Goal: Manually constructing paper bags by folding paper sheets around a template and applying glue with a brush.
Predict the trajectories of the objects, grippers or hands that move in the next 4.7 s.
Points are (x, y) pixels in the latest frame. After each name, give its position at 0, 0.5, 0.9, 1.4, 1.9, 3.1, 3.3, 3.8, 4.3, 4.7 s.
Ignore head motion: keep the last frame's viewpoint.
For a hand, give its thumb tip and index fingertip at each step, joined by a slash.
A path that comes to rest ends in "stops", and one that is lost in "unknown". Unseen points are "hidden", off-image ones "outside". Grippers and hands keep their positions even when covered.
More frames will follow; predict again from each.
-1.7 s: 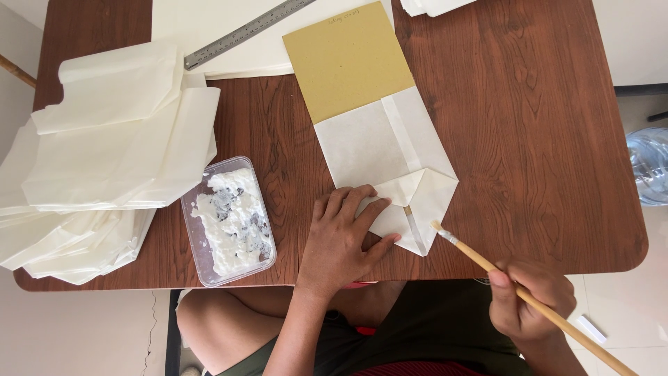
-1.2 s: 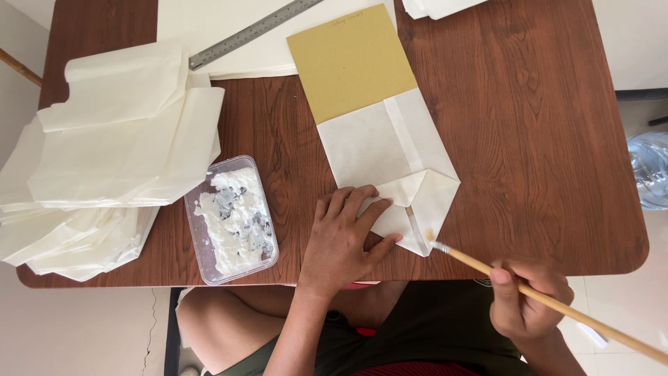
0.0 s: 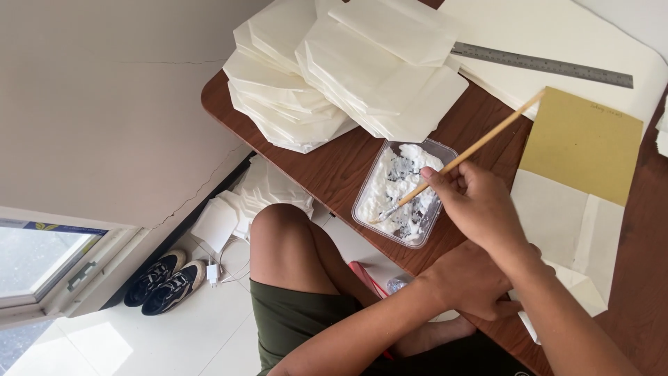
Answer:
wooden glue brush: (459, 159) (445, 154) stops
white paper bag: (564, 242) (561, 245) (555, 248) (534, 289) stops
yellow cardboard template: (574, 175) (574, 175) (574, 175) (565, 223) (571, 227) (582, 227) stops
left hand: (521, 303)/(540, 270) (523, 303)/(552, 272) (507, 345)/(532, 306) (501, 334)/(511, 336) (498, 338)/(511, 344) (530, 339)/(518, 335) (530, 333)/(519, 334) (545, 327)/(529, 326) (523, 326)/(536, 296) (532, 351)/(534, 330)
right hand: (427, 169)/(445, 194) (589, 321)/(598, 310) (556, 375)/(588, 349) (559, 375)/(570, 372) (558, 371)/outside (548, 357)/(555, 362) (545, 348)/(552, 355) (546, 340)/(551, 350) (542, 333)/(569, 314) (540, 357)/(548, 364)

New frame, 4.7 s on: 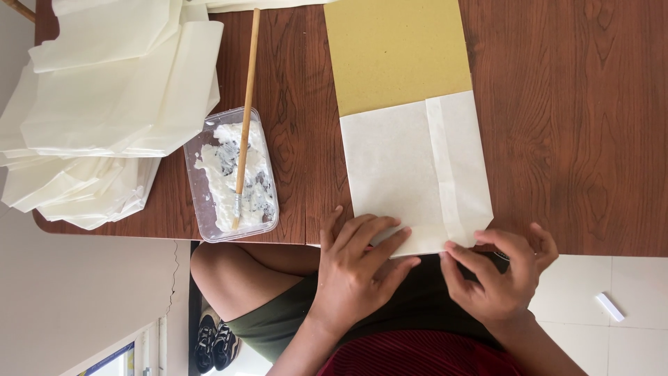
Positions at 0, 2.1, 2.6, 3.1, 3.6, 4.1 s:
white paper bag: (415, 175) hidden (241, 150) (114, 66) (121, 77) (121, 77)
yellow cardboard template: (405, 94) (459, 101) (459, 101) (479, 100) (562, 98) (573, 90)
left hand: (416, 254)/(407, 235) (450, 222)/(447, 192) (203, 276)/(221, 304) (15, 96)/(12, 141) (367, 9)/outside outside

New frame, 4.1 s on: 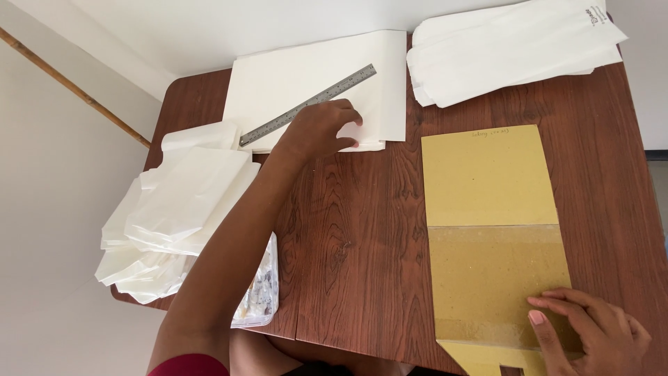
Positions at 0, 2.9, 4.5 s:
yellow cardboard template: (495, 235) (484, 257) (568, 231)
white paper sheet: (322, 89) (234, 157) (406, 297)
left hand: (354, 144)/(356, 125) outside (412, 256)/(418, 233)
right hand: (533, 307)/(534, 298) (480, 317)/(489, 290) (594, 326)/(606, 303)

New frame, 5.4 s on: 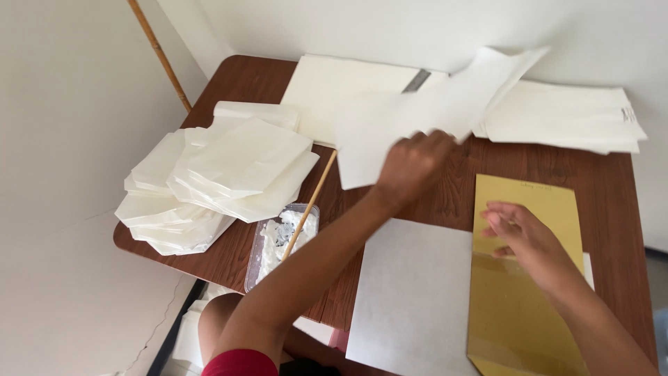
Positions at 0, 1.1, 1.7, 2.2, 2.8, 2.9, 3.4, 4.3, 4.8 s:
yellow cardboard template: (527, 266) (527, 266) (527, 266) (527, 266) (527, 266) (527, 266) (531, 279) (504, 266) (506, 260)
steel ruler: (416, 81) (410, 103) (339, 55) (344, 98) (356, 86) (357, 105) stops
white paper sheet: (459, 303) (459, 303) (459, 303) (459, 303) (459, 303) (459, 303) (456, 307) (444, 295) (439, 293)
white paper sheet: (428, 115) (503, 140) (427, 127) (386, 105) (392, 113) stops
left hand: (433, 147)/(444, 151) (368, 144)/(366, 126) (313, 94)/(313, 72) (326, 130)/(329, 106) (312, 103)/(318, 77) (316, 95)/(315, 66) (446, 323)/(450, 279) (442, 321)/(443, 269) (454, 342)/(471, 305)
right hand: (494, 217)/(488, 209) (533, 166)/(533, 162) (436, 153)/(435, 150) (399, 110)/(387, 148) (598, 296)/(590, 293) (610, 317)/(603, 313) (528, 368)/(544, 337) (518, 353)/(512, 314) (505, 348)/(547, 310)

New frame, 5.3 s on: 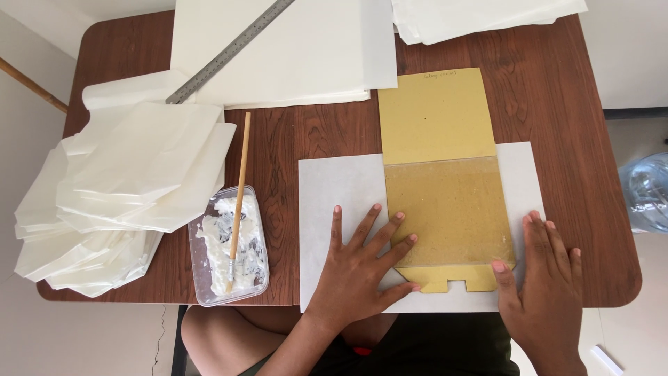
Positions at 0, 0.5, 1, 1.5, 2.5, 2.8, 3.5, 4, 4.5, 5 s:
yellow cardboard template: (441, 175) (438, 173) (440, 167) (438, 164) (448, 139) stops
white paper sheet: (417, 230) (419, 228) (419, 231) (419, 231) (425, 232) (422, 229) (454, 230) (454, 233) (451, 230) (449, 221)
left hand: (422, 286)/(413, 241) (383, 270)/(371, 218) (382, 273)/(370, 218) (383, 274)/(371, 219) (300, 340)/(309, 323) (312, 316)/(317, 333) (474, 318)/(465, 319) (457, 276)/(468, 262) (427, 209)/(433, 162) (423, 204)/(427, 158)
right hand: (501, 261)/(529, 218) (449, 291)/(451, 247) (450, 283)/(450, 234) (449, 280)/(451, 233) (454, 277)/(451, 231) (453, 277)/(450, 229) (482, 270)/(470, 226) (482, 251)/(473, 229) (480, 260)/(473, 223) (416, 294)/(402, 260)

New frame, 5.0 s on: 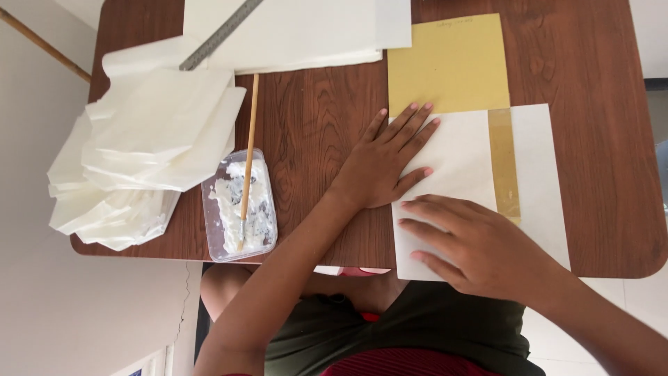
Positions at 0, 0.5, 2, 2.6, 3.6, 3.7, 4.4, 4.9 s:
left hand: (431, 169)/(437, 121) (432, 170)/(436, 122) (446, 166)/(447, 116) (449, 167)/(466, 120) (482, 203)/(474, 131) (481, 216)/(475, 130) (479, 236)/(492, 133) (481, 236)/(487, 138)
right hand: (418, 256)/(405, 223) (418, 343)/(381, 267) (485, 238)/(465, 201) (426, 305)/(405, 274) (518, 247)/(543, 219) (519, 247)/(519, 224) (503, 262)/(486, 239) (516, 258)/(529, 219)

